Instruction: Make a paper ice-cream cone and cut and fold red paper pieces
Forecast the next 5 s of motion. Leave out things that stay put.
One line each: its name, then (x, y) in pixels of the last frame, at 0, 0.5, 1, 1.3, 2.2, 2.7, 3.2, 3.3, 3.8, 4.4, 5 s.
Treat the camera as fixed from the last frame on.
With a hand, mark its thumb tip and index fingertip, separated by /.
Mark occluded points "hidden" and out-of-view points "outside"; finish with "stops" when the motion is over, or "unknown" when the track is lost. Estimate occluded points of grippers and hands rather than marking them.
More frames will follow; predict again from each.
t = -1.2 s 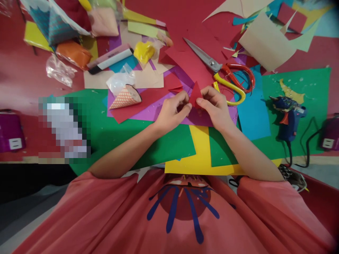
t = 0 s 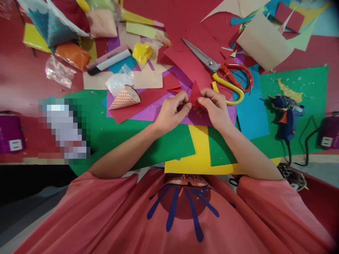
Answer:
red paper triangle: (195, 95) (194, 96) (196, 100) (198, 102) (193, 100) (192, 97) (191, 104) (191, 103) (198, 96) (202, 88) (192, 112)
small folded red paper piece: (175, 90) (175, 90) (175, 90) (175, 90) (175, 90) (175, 90) (175, 90) (175, 90) (180, 91) (186, 88) (184, 86)
left hand: (191, 104)/(184, 108) (191, 98)/(184, 103) (193, 99)/(193, 95) (192, 100)/(193, 100) (190, 93)/(186, 103) (186, 89)/(183, 103) (194, 100)/(184, 111) (194, 99)/(184, 111) (182, 89)/(182, 88) (184, 88)/(186, 89) (186, 89)/(179, 88)
right hand: (195, 97)/(200, 104) (191, 97)/(197, 106) (196, 98)/(200, 104) (198, 97)/(198, 102) (195, 94)/(197, 100) (190, 102)/(195, 107) (194, 98)/(197, 105) (195, 97)/(198, 104) (203, 90)/(204, 95) (209, 83)/(203, 87) (196, 100)/(191, 100)

